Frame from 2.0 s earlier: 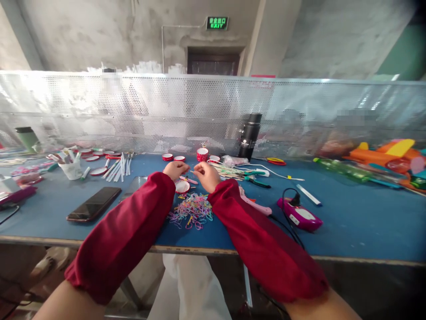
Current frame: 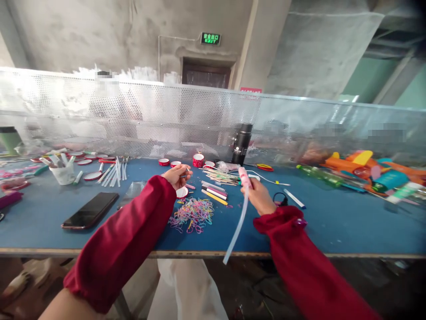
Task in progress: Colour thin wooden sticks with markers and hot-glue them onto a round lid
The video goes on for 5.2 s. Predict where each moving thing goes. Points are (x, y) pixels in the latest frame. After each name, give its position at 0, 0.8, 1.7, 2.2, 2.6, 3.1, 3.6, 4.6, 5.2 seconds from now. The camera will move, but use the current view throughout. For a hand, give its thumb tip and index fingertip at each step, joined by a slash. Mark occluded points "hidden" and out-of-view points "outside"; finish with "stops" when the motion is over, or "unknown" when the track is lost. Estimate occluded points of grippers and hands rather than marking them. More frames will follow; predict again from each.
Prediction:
pink hot glue gun: (244, 180) (218, 175) (219, 184) stops
short thin wooden stick: (188, 169) (197, 168) stops
left hand: (187, 166)/(189, 168) (192, 169)/(191, 166) stops
right hand: (239, 186)/(242, 187) (217, 181)/(213, 184) (224, 192)/(212, 196) (224, 192)/(213, 198) (224, 191)/(213, 197) (224, 191)/(213, 197) (224, 192)/(214, 198) (224, 192)/(214, 198) (224, 190)/(211, 191)

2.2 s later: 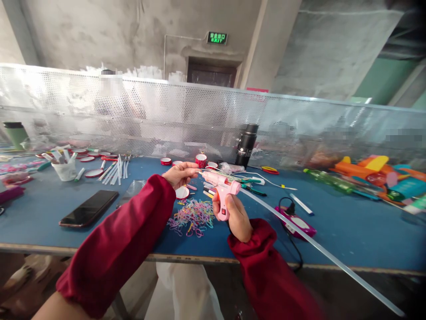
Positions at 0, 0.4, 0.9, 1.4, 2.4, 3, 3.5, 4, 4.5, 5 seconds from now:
pink hot glue gun: (223, 186) (224, 186) (224, 185) (224, 185) (224, 185) (226, 185) (254, 190) (243, 214) (244, 211) (246, 206)
short thin wooden stick: (200, 169) (201, 170) (201, 170) (201, 170) (201, 171) (201, 170) (200, 169) (200, 167) (201, 168) (189, 155)
left hand: (196, 172)/(196, 167) (196, 172)/(196, 166) (195, 172)/(197, 166) (195, 172)/(196, 166) (196, 173)/(197, 167) (196, 172)/(197, 166) (194, 171)/(196, 165) (194, 170)/(196, 163) (195, 171)/(199, 164) (182, 156)/(185, 151)
right hand: (228, 195)/(215, 201) (227, 194)/(216, 200) (228, 194)/(216, 200) (228, 195)/(216, 201) (228, 195)/(216, 201) (228, 193)/(213, 193) (250, 198)/(255, 203) (247, 218)/(252, 217) (222, 179)/(220, 177) (183, 191)/(194, 187)

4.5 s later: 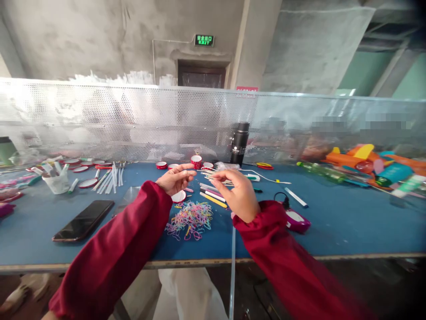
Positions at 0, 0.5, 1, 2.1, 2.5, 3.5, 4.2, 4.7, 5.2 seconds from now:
red-rimmed white lid with yellow stick: (178, 196) (178, 196) (176, 193) (197, 189) (197, 190) (196, 190) (196, 190) (201, 185) (203, 185)
short thin wooden stick: (195, 170) (182, 158) (183, 158) (192, 164) (191, 165) (192, 166) (192, 166) (198, 164) (200, 167)
left hand: (189, 173)/(192, 166) (175, 160)/(178, 154) (175, 160)/(178, 155) (186, 168)/(188, 162) (188, 169)/(189, 163) (189, 170)/(191, 163) (189, 170)/(191, 163) (187, 166)/(192, 168) (198, 180)/(197, 180)
right hand: (215, 180)/(213, 178) (179, 194)/(190, 189) (171, 195)/(182, 186) (195, 201)/(203, 179) (194, 201)/(201, 180) (193, 201)/(201, 180) (193, 201)/(201, 180) (197, 194)/(206, 176) (200, 191)/(206, 175)

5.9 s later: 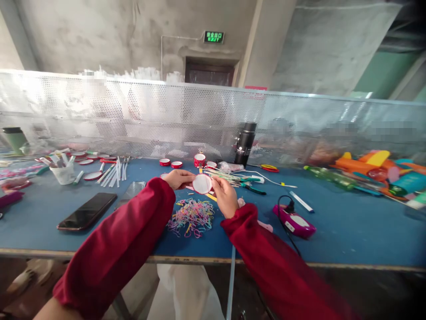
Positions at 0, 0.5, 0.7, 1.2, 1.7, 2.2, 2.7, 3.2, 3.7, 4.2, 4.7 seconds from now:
red-rimmed white lid with yellow stick: (202, 184) (202, 186) (200, 188) (200, 190) (204, 185) (202, 184) (205, 186) (206, 185) (210, 183) (223, 169) (219, 159)
short thin wooden stick: (201, 166) (202, 168) (199, 170) (197, 171) (204, 168) (202, 167) (205, 168) (205, 166) (208, 165) (221, 152) hidden
left hand: (197, 177)/(197, 178) (196, 172)/(196, 175) (188, 163)/(194, 171) (189, 161)/(195, 173) (197, 177)/(196, 181) (197, 180)/(195, 182) (199, 181)/(196, 184) (196, 177)/(196, 183) (194, 178)/(195, 169) (193, 169)/(191, 167) (197, 173)/(194, 169)
right hand: (213, 180)/(211, 178) (210, 184)/(210, 188) (207, 186)/(209, 190) (207, 188)/(208, 192) (210, 184)/(211, 188) (209, 184)/(211, 182) (200, 193)/(211, 178) (202, 191)/(212, 177) (206, 190)/(217, 176) (217, 175)/(230, 162) (216, 162)/(225, 156)

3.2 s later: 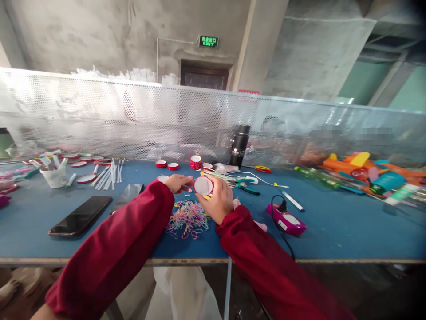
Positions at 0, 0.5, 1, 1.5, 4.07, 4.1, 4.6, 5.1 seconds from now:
red-rimmed white lid with yellow stick: (203, 186) (207, 185) (219, 171) (215, 161) (208, 165) stops
short thin wooden stick: (202, 168) (205, 167) (217, 154) hidden hidden hidden hidden hidden
left hand: (193, 178)/(193, 185) (191, 179)/(192, 170) (190, 170)/(187, 168) (194, 174)/(191, 170) (223, 188)/(227, 181) (220, 186)/(224, 180) (195, 176)/(197, 170) (197, 173)/(197, 168)
right hand: (199, 192)/(209, 178) (203, 191)/(214, 177) (214, 176)/(226, 164) (212, 163)/(220, 158) (229, 224)/(228, 219) (228, 224)/(226, 220) (210, 211)/(210, 212) (204, 190)/(205, 193)

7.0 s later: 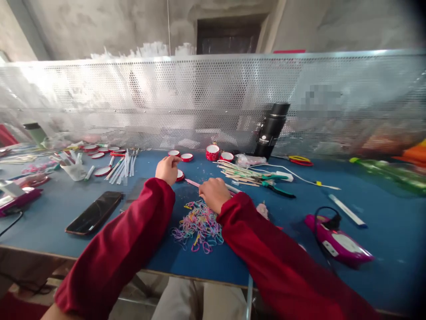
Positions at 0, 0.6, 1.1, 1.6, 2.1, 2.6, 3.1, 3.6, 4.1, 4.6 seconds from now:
plain red-rimmed white lid: (179, 175) (179, 175) (178, 175) (208, 171) (200, 175) (188, 165) (195, 171) (194, 176) stops
left hand: (175, 164)/(181, 161) (177, 181)/(178, 177) (177, 178)/(177, 173) (202, 180)/(200, 178) (203, 175)/(203, 170) (188, 167)/(190, 153) (198, 178)/(201, 178) (194, 183)/(200, 181) stops
right hand: (201, 193)/(202, 195) (205, 192)/(204, 194) (220, 176)/(219, 177) (213, 167)/(209, 168) (206, 177)/(207, 175) (204, 200)/(205, 200) (203, 194)/(204, 195) (204, 199)/(203, 200) (209, 227)/(212, 224) (192, 239)/(184, 221)

